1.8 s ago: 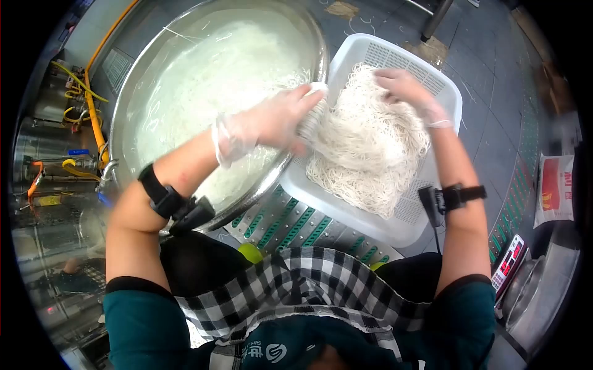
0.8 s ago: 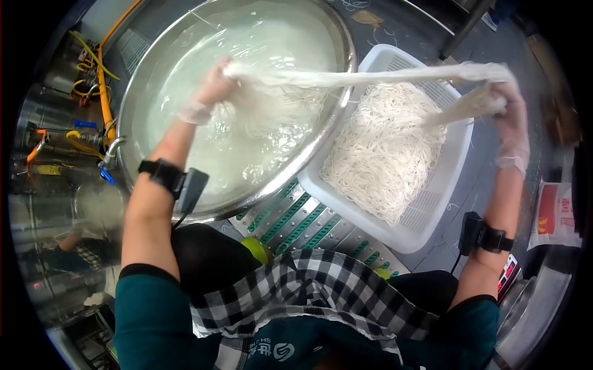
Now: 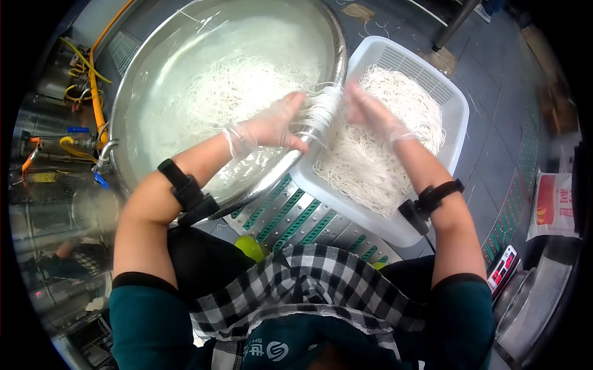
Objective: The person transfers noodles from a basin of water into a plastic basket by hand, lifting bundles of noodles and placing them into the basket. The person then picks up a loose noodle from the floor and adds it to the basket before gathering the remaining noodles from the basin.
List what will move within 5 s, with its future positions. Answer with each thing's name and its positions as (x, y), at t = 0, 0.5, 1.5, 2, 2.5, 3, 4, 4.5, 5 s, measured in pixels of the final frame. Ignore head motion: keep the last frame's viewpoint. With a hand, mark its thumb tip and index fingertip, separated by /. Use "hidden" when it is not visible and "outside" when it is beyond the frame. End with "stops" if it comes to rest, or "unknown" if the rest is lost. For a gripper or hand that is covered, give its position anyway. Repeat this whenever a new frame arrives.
bundle of white noodles: (321, 109) (388, 60) (368, 99) (330, 111) (351, 37) (360, 38) (390, 43) (415, 104) (443, 46)
left hand: (300, 145)/(308, 98) (292, 123)/(300, 100) (382, 83)/(394, 47) (327, 128)/(332, 83) (268, 24)/(275, 15) unknown
right hand: (350, 89)/(341, 96) (482, 54)/(469, 40) (441, 94)/(437, 85) (323, 130)/(326, 130) (416, 77)/(390, 61) unknown

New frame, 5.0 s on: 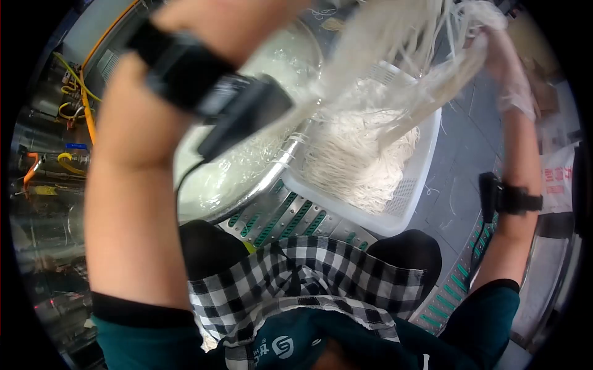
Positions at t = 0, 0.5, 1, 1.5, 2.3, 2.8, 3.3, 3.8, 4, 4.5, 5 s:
bundle of white noodles: (389, 46) (307, 112) (339, 62) (334, 27) (334, 104) (304, 132) (356, 67) (349, 79) (318, 120) (300, 118) (302, 100)
left hand: (380, 28)/(388, 10) (281, 158)/(294, 111) (294, 115)/(299, 104) (201, 30)/(207, 30) (312, 109)/(320, 77) (306, 138)/(308, 105) (237, 116)/(241, 110) (330, 72)/(340, 52) (278, 104)/(287, 82) (294, 129)/(298, 112) (265, 104)/(272, 94)
right hand: (455, 22)/(448, 17) (322, 89)/(317, 100) (361, 63)/(355, 63) (475, 39)/(466, 27) (367, 76)/(366, 68) (305, 142)/(305, 138) (458, 42)/(450, 39) (323, 96)/(322, 72) (361, 140)/(364, 139) (310, 119)/(308, 114) (331, 108)/(334, 107)

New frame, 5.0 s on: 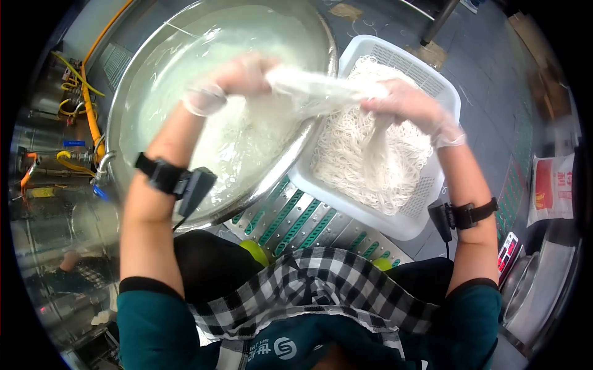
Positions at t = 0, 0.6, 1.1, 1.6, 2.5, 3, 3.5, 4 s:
bundle of white noodles: (324, 91) (351, 105) (326, 137) (404, 66) (323, 105) (347, 101) outside hidden
left hand: (278, 93)/(286, 81) (334, 118)/(353, 78) (317, 143)/(330, 119) (256, 82)/(259, 77) (309, 138)/(315, 87) (327, 122)/(332, 108) outside unknown
right hand: (363, 104)/(364, 103) (401, 101)/(398, 76) (333, 149)/(327, 138) (532, 77)/(520, 54) (346, 77)/(346, 83) (370, 108)/(358, 101) (506, 68)/(485, 51) unknown

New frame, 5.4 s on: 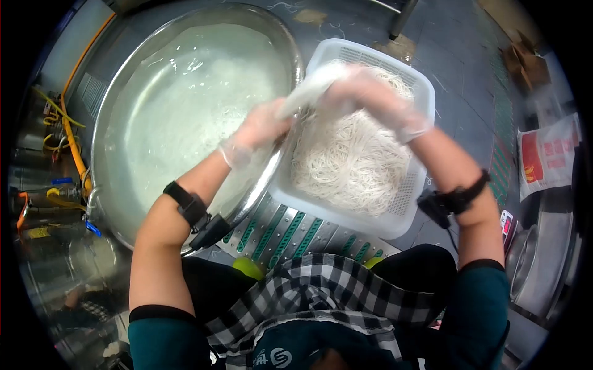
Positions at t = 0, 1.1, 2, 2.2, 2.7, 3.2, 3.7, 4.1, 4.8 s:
bundle of white noodles: (315, 85) (390, 146) (334, 47) (358, 49) (437, 45) (322, 96) (309, 113) (361, 63) (428, 77)
left hand: (291, 127)/(293, 107) (350, 143)/(364, 119) (262, 121)/(264, 111) (233, 123)/(235, 114) unknown
right hand: (333, 95)/(326, 91) (433, 149)/(420, 130) (387, 40)/(372, 36) (449, 22)/(435, 13) (464, 22)/(456, 21) (352, 79)/(355, 74) (316, 121)/(313, 119) (428, 18)/(423, 10) (439, 34)/(435, 38)

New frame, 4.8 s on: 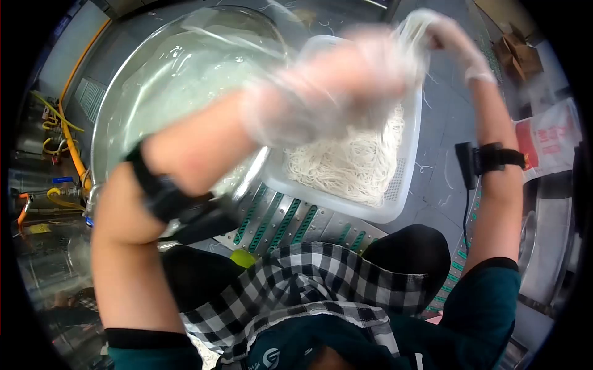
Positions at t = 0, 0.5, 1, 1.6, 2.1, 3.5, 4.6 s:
bundle of white noodles: (403, 55) (275, 123) (331, 30) (345, 7) (279, 117) (431, 22) (342, 49)
left hand: (378, 94)/(371, 85) (272, 144)/(269, 103) (246, 120)/(248, 115) outside (274, 149)/(272, 103) (82, 11)/outside (247, 142)/(246, 139)
right hand: (421, 18)/(417, 22) (278, 127)/(283, 135) outside (439, 4)/(430, 4) (324, 66)/(323, 65) (469, 41)/(459, 26) outside

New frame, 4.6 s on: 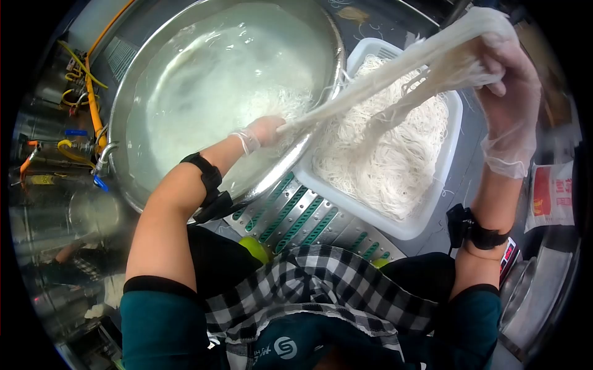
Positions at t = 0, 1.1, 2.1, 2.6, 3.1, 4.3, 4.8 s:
bundle of white noodles: (408, 63) (326, 111) (389, 83) (401, 21) (413, 63) (383, 57) outside
left hand: (283, 131)/(281, 127) (314, 146)/(326, 90) (266, 83)/(271, 73) unknown
right hand: (488, 40)/(477, 32) (383, 85)/(382, 76) (473, 59)/(466, 57) (489, 47)/(482, 43) (478, 61)/(472, 61) (486, 60)/(470, 47) (507, 27)/(486, 8)

